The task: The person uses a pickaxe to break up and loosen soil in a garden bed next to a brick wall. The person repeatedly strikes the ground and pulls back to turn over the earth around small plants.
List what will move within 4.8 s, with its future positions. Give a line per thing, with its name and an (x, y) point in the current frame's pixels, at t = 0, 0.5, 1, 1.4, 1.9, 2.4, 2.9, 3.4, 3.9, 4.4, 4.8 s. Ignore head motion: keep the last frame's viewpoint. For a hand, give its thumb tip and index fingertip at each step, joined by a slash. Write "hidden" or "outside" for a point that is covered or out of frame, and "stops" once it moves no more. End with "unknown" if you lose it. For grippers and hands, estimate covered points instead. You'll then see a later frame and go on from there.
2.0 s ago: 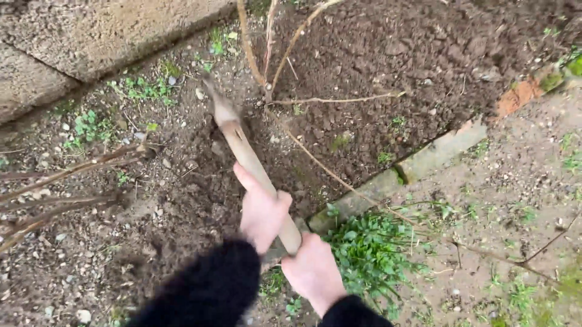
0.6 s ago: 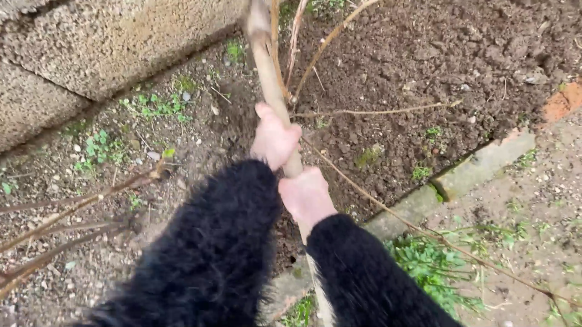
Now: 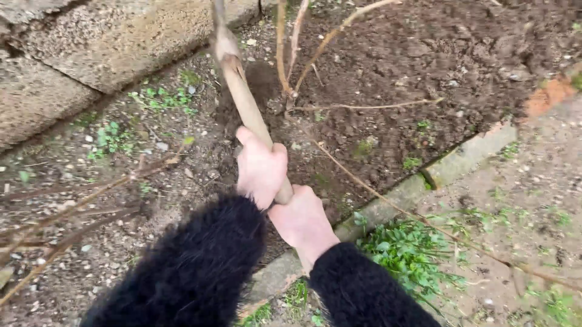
wooden-handled pickaxe: (247, 107) (210, 156) (183, 108) (219, 185) (226, 129) (285, 198) (309, 223) (242, 203) (233, 175) (242, 221) (246, 244)
left hand: (270, 146)/(249, 138) (244, 181)/(221, 174) (221, 144)/(194, 140) (253, 210)/(225, 205) (265, 161)/(232, 156) (318, 228)/(290, 218) (339, 262)/(312, 246) (271, 231)/(244, 223) (265, 212)/(240, 204) (277, 239)/(254, 241) (286, 256)/(259, 259)
right hand: (279, 210)/(277, 206) (261, 240)/(261, 237) (237, 198)/(242, 197) (267, 270)/(274, 264) (285, 227)/(283, 218) (333, 298)/(331, 294) outside/(343, 326) (271, 307)/(272, 296) (273, 291)/(272, 283) (303, 325)/(304, 309) outside

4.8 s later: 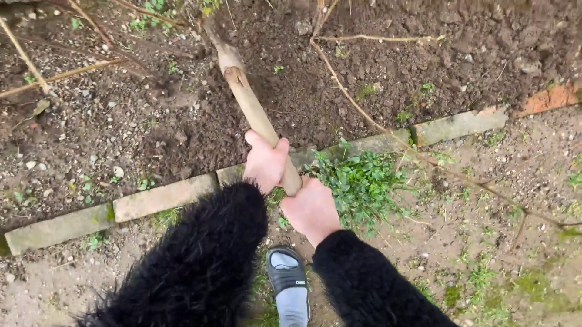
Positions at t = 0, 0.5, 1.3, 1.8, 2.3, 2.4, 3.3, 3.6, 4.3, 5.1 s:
wooden-handled pickaxe: (255, 113) (260, 149) (121, 184) (118, 120) (108, 105) (110, 107) (115, 119) (152, 110) (82, 151) (95, 158)
left hand: (282, 138)/(259, 139) (302, 181)/(272, 174) (175, 187)/(170, 192) (158, 125)/(142, 134) (140, 102)/(109, 110) (142, 107)/(89, 103) (145, 104)/(123, 114) (181, 98)/(184, 99) (108, 136)/(108, 145) (133, 154)/(119, 155)
right hand: (291, 203)/(291, 195) (310, 240)/(318, 235) (213, 238)/(224, 231) (188, 181)/(198, 173) (187, 161)/(194, 162) (190, 162)/(197, 166) (200, 165)/(207, 162) (233, 164)/(239, 167) (171, 183)/(185, 170) (183, 194)/(198, 190)

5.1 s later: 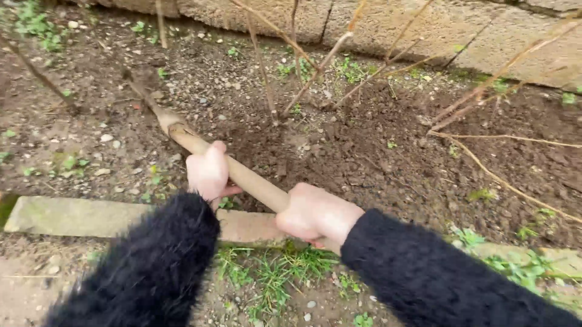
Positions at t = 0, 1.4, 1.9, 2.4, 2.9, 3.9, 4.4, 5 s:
wooden-handled pickaxe: (202, 148) (266, 120) (312, 131) (344, 152) (311, 156) (252, 129) (253, 139) (250, 137)
left hand: (231, 165)/(206, 164) (273, 152)/(280, 151) (319, 166)/(322, 158) (372, 196)/(365, 188) (342, 181)/(341, 182) (261, 173)/(276, 162) (283, 176)/(279, 183) (281, 177)/(265, 181)
right hand: (288, 225)/(297, 230) (327, 216)/(330, 226) (399, 236)/(392, 239) (447, 262)/(450, 258) (433, 234)/(429, 230) (272, 224)/(290, 232) (273, 212)/(282, 235) (286, 207)/(294, 228)

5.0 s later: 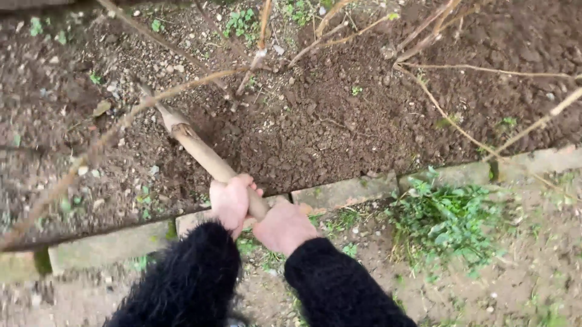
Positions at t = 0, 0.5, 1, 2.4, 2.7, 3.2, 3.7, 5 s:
wooden-handled pickaxe: (207, 158) (177, 131) (186, 127) (193, 78) (182, 114) (158, 72) (151, 103) (176, 67)
left hand: (249, 179)/(237, 181) (212, 163)/(207, 161) (209, 156)/(193, 145) (211, 106)/(175, 79) (207, 144)/(171, 122) (179, 106)/(169, 100) (181, 135)/(152, 114) (185, 84)/(160, 58)
right hand: (256, 225)/(270, 227) (208, 226)/(210, 224) (213, 223)/(225, 234) (214, 172)/(223, 171) (212, 209)/(225, 207) (190, 154)/(203, 153) (197, 200)/(203, 198) (201, 163)/(214, 160)

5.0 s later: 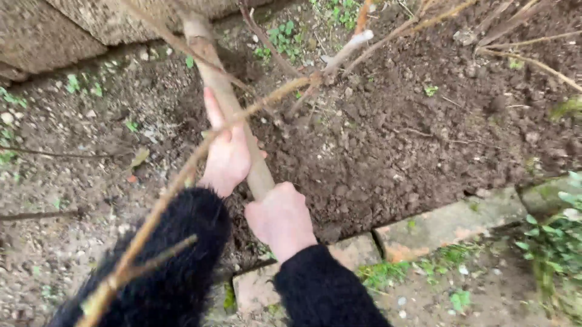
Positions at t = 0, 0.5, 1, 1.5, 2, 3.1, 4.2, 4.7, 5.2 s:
wooden-handled pickaxe: (224, 95) (210, 168) (180, 224) (152, 224) (180, 262) (361, 238) (388, 136) (380, 181) (426, 205)
left hand: (237, 115)/(203, 88) (230, 191)/(188, 161) (204, 247)/(156, 225) (193, 252)/(138, 229) (219, 298)/(158, 272) (422, 309)/(365, 262) (411, 185)/(369, 133) (417, 242)/(371, 190) (466, 264)/(411, 208)
right hand: (262, 213)/(273, 206) (267, 296)/(269, 294) outside outside outside outside (398, 299)/(414, 299) outside outside

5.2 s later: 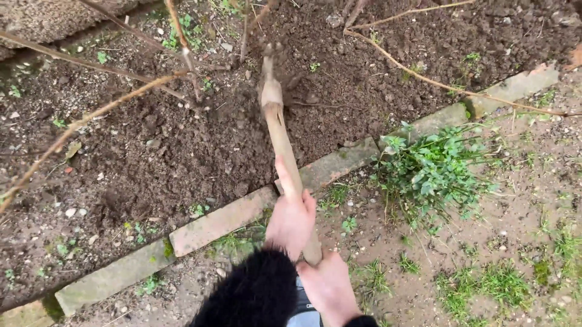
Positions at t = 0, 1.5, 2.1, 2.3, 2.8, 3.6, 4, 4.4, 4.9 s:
wooden-handled pickaxe: (284, 153) (98, 265) (57, 281) (93, 275) (17, 276) (84, 250) (75, 195) (90, 193) (86, 207)
left hand: (307, 188)/(273, 156) (154, 247)/(144, 251) (114, 260)/(99, 278) (129, 257)/(126, 269) (67, 265)/(59, 278) (119, 246)/(105, 258) (122, 214)/(105, 219) (133, 204)/(117, 206) (113, 217)/(70, 215)
right hand: (305, 265)/(305, 270) (221, 283)/(235, 271) (167, 294)/(184, 274) (204, 279)/(218, 264) (148, 288)/(159, 281) (180, 289)/(197, 279) (180, 268)/(188, 267) (145, 265)/(151, 268) (163, 281)/(181, 269)

